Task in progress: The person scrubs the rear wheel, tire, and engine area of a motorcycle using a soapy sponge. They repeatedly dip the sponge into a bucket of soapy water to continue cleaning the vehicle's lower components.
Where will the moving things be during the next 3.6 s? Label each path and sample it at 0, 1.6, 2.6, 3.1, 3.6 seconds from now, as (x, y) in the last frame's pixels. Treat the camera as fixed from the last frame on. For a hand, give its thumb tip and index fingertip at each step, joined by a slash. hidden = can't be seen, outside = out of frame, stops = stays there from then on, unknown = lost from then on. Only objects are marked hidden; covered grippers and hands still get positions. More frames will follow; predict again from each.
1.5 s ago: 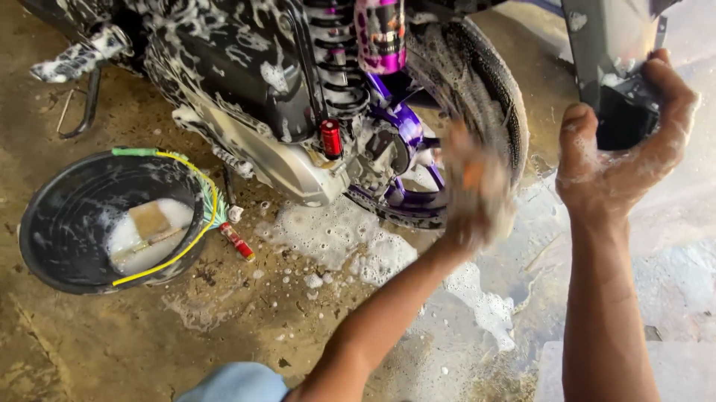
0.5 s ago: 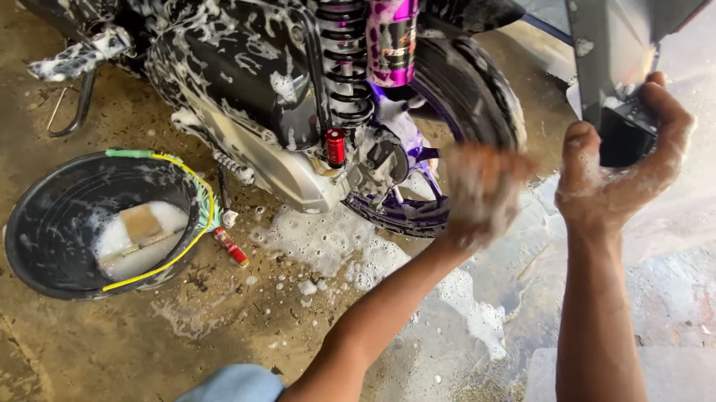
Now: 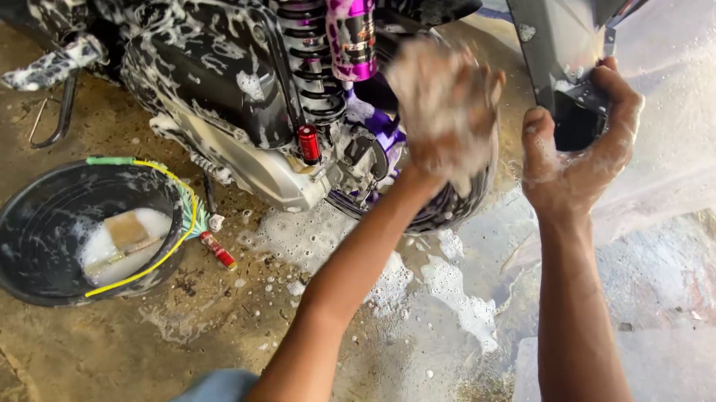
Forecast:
orange soapy wash cloth: (445, 89) (473, 186) (473, 195) (444, 64) (468, 148)
left hand: (402, 59)/(461, 60) (461, 185)/(478, 179) (471, 170)/(484, 184) (449, 137)/(454, 64) (498, 148)/(489, 137)
right hand: (546, 111)/(596, 73) (551, 106)/(605, 66) (553, 110)/(611, 71) (567, 106)/(625, 69) (548, 111)/(606, 75)

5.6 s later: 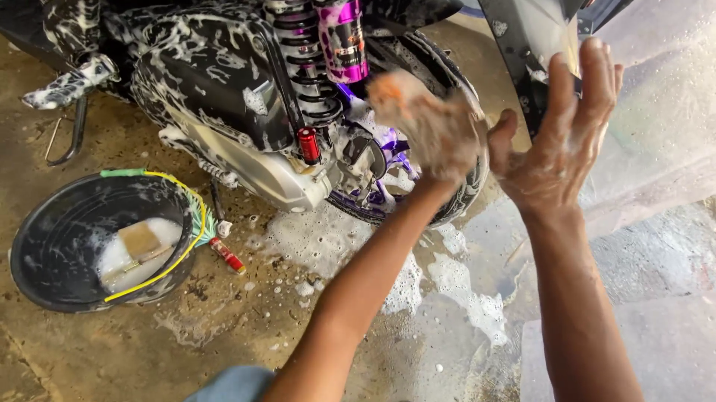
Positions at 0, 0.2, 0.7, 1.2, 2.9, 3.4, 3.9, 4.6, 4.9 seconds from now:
orange soapy wash cloth: (405, 103) (446, 176) (413, 95) (435, 133) (407, 64) (421, 118) (414, 55) (462, 92) (385, 95)
purple-rimmed motorcycle rear wheel: (394, 134) (399, 135) (394, 131) (404, 131) (417, 137) stops
left hand: (454, 103)/(459, 123) (486, 170)/(474, 203) (460, 131)/(428, 78) (417, 121)/(455, 124) (425, 109)/(415, 71) (421, 112)/(417, 95) (377, 125)/(385, 108) (305, 84)/(310, 79) (310, 95)/(312, 81)
right hand: (511, 101)/(563, 59) (520, 101)/(582, 51) (558, 112)/(580, 52) (565, 114)/(588, 46) (402, 157)/(423, 89) (436, 124)/(428, 111) (421, 103)/(390, 56) (464, 97)/(446, 75) (365, 123)/(359, 102)

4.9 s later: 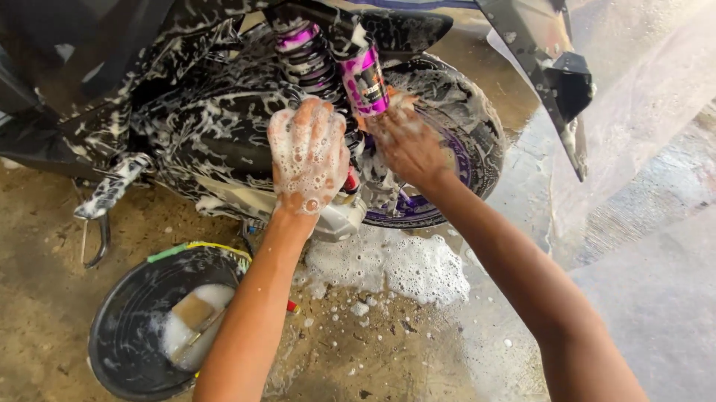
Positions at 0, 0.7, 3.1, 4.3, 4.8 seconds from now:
orange soapy wash cloth: (394, 109) (422, 77) (464, 96) (375, 132) (365, 184)
left hand: (341, 132)/(339, 119) (333, 128)/(333, 111) (334, 125)/(326, 94) (317, 158)/(286, 117) (308, 156)/(281, 117)
right hand: (381, 139)/(371, 122) (422, 114)/(410, 77) (458, 117)/(468, 101) (381, 143)/(373, 145) (384, 198)/(373, 197)

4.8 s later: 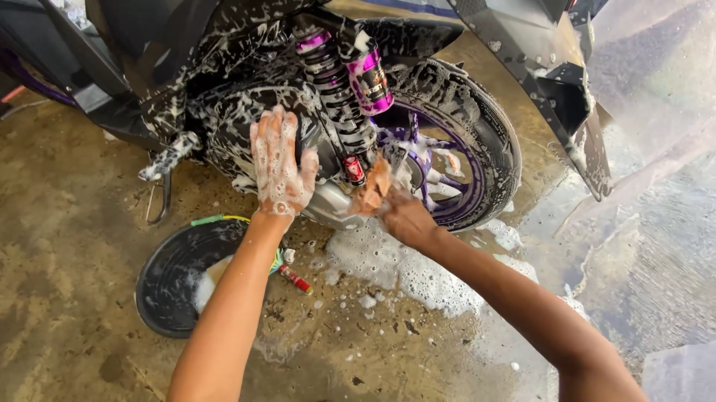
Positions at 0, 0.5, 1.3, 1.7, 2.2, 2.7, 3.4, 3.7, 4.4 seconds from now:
orange soapy wash cloth: (375, 186) (374, 177) (384, 194) (387, 184) (381, 201) (350, 215) (324, 185) (317, 196) (317, 187)
left hand: (314, 151)/(294, 117) (300, 147)/(294, 118) (311, 152)/(302, 118) (317, 154)/(302, 116) (321, 159)/(305, 116) (314, 160)/(306, 125) (242, 225)/(240, 210) (233, 214)/(231, 187) (249, 146)/(255, 119)
right hand: (391, 202)/(381, 199) (385, 196)/(383, 191) (381, 217)/(374, 217) (365, 196)/(362, 194) (362, 229)/(359, 204) (346, 223)/(341, 202) (292, 210)/(316, 183) (313, 231)/(321, 210) (291, 209)/(319, 186)

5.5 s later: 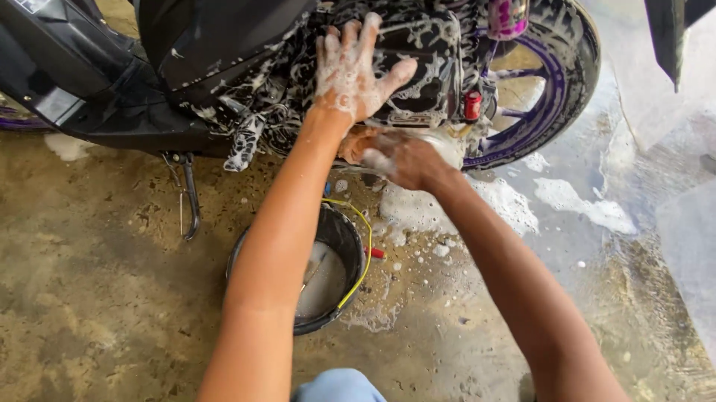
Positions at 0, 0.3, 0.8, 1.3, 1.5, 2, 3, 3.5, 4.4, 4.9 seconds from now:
orange soapy wash cloth: (360, 145) (438, 142) (443, 146) (381, 148) (366, 141) (354, 146) (426, 143) (455, 133) (447, 131) (460, 130)
left hand: (409, 65)/(372, 15) (410, 78)/(368, 15) (389, 87)/(360, 40) (392, 89)/(358, 44) (389, 90)/(361, 46) (371, 78)/(374, 58) (356, 117)/(326, 63) (364, 122)/(309, 71) (355, 148)/(320, 112) (374, 107)/(331, 52)
right hand: (364, 155)/(361, 143) (422, 155)/(423, 146) (430, 161)/(434, 138) (333, 155)/(351, 167) (327, 165)/(330, 146) (315, 177)/(319, 149) (429, 153)/(418, 135) (443, 136)/(442, 135) (429, 149)/(450, 125) (446, 137)/(455, 127)

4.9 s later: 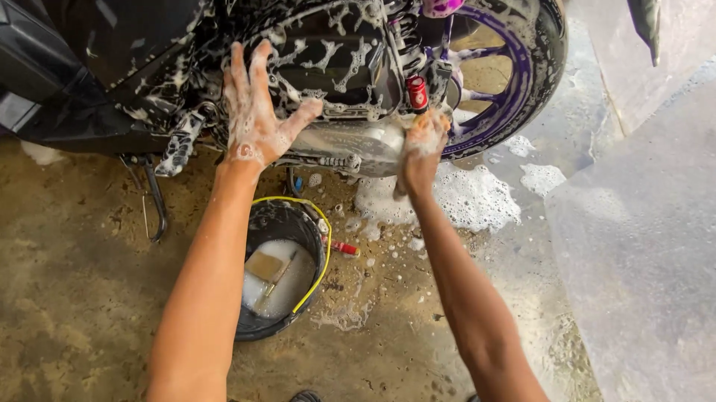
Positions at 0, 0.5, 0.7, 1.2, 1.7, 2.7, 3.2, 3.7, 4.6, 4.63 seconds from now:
orange soapy wash cloth: (427, 130) (371, 141) (388, 146) (421, 141) (435, 129) (404, 84) (408, 78) (400, 62) (418, 96) (414, 92)
left hand: (316, 108)/(267, 48) (320, 111)/(272, 52) (305, 105)/(271, 52) (303, 103)/(274, 53) (303, 98)/(274, 50) (300, 96)/(272, 51) stops
right hand: (412, 137)/(423, 126) (348, 175)/(343, 150) (374, 180)/(363, 158) (403, 145)/(411, 134) (452, 110)/(451, 96) (393, 123)/(412, 80) (394, 99)/(400, 89) (402, 85)/(408, 93) (407, 121)/(409, 107) (406, 118)/(409, 104)

